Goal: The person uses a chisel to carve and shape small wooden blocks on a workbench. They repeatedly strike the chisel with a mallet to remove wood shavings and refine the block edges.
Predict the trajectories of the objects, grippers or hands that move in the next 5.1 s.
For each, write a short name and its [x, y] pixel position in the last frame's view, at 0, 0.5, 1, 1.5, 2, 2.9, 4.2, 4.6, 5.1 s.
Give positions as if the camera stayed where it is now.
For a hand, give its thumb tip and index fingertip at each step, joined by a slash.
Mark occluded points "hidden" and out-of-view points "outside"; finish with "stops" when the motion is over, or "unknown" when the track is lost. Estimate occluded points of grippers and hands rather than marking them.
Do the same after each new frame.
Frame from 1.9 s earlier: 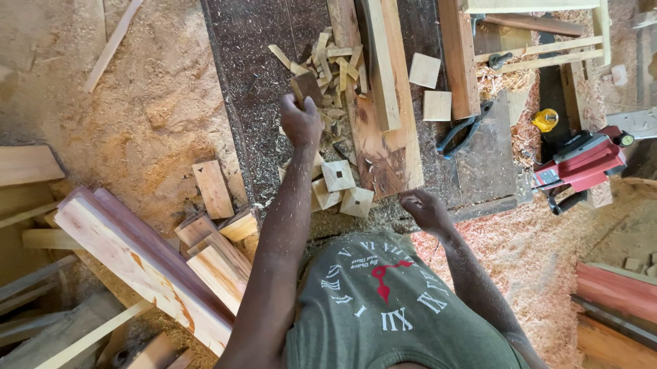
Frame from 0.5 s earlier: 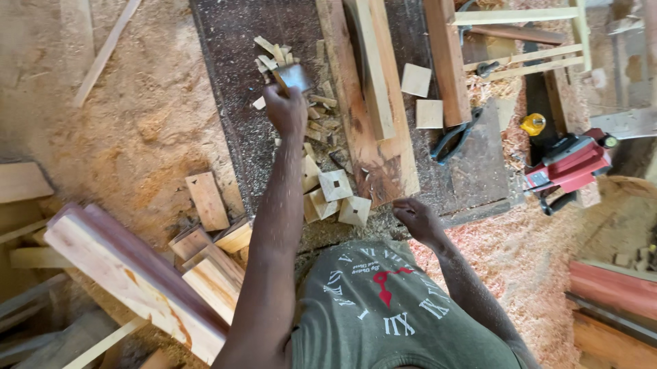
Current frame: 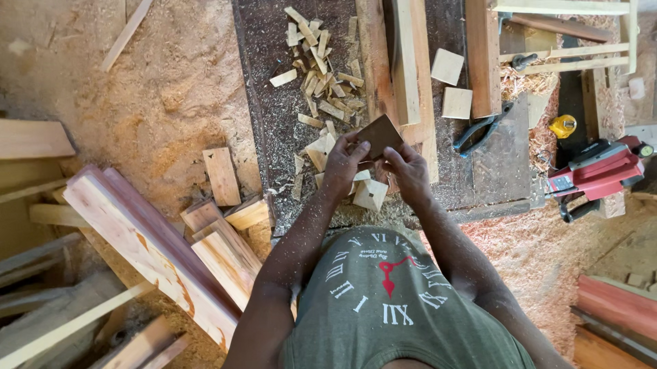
dark-faced square wooden block: [378, 137] [390, 141] [407, 106] [404, 94] [403, 78] [402, 51] [382, 154] [408, 106] [405, 90]
left hand: [366, 145]/[362, 131] [376, 140]/[377, 124] [369, 153]/[367, 146] [344, 159]/[344, 153] [340, 161]/[340, 156] [339, 163]/[337, 159] [372, 158]/[377, 158] [366, 162]/[366, 161] [356, 163]/[356, 161]
right hand: [387, 149]/[383, 149] [409, 154]/[408, 151] [416, 112]/[422, 114] [413, 100]/[417, 104] [412, 84]/[417, 88] [410, 54]/[413, 60] [399, 166]/[396, 167] [420, 112]/[423, 116] [417, 97]/[419, 102]

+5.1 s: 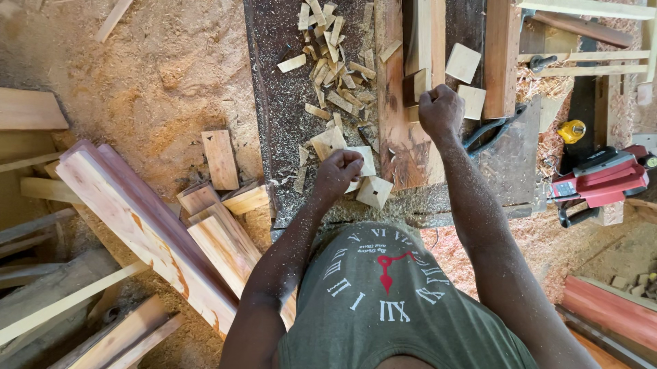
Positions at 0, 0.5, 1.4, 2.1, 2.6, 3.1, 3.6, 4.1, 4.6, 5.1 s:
dark-faced square wooden block: [415, 87] [413, 71] [421, 37] [389, 155] [411, 117] [416, 87] [415, 79] [416, 63] [415, 63] [401, 180]
left hand: [360, 162]/[360, 159] [357, 161]/[357, 159] [353, 164]/[355, 162] [380, 160]/[381, 156] [379, 156]/[376, 149] [364, 161]/[364, 156] [359, 158]/[359, 154] [358, 160]/[357, 156] [354, 165]/[354, 160] [391, 177]/[390, 163]
right hand: [427, 95]/[429, 101] [426, 79]/[428, 84] [431, 45]/[430, 50] [415, 162]/[409, 158] [423, 129]/[425, 131] [425, 98]/[428, 104] [424, 90]/[427, 95] [425, 72]/[427, 78] [424, 71]/[426, 75] [409, 167]/[403, 164]

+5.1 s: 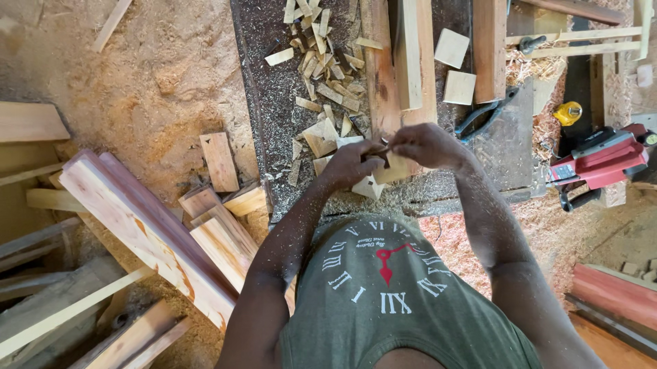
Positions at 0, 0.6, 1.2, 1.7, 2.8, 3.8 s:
dark-faced square wooden block: [390, 164] [377, 130] [404, 79] [402, 65] [406, 51] [336, 130]
left hand: [380, 161]/[379, 148] [363, 141]/[360, 135] [353, 148]/[352, 146] [345, 145]/[345, 142] [339, 147]/[340, 143] [350, 153]/[325, 117]
right hand: [397, 151]/[392, 149] [393, 139]/[392, 141] [419, 83]/[419, 88] [417, 68]/[418, 73] [419, 55]/[418, 59] [454, 95]/[456, 83]

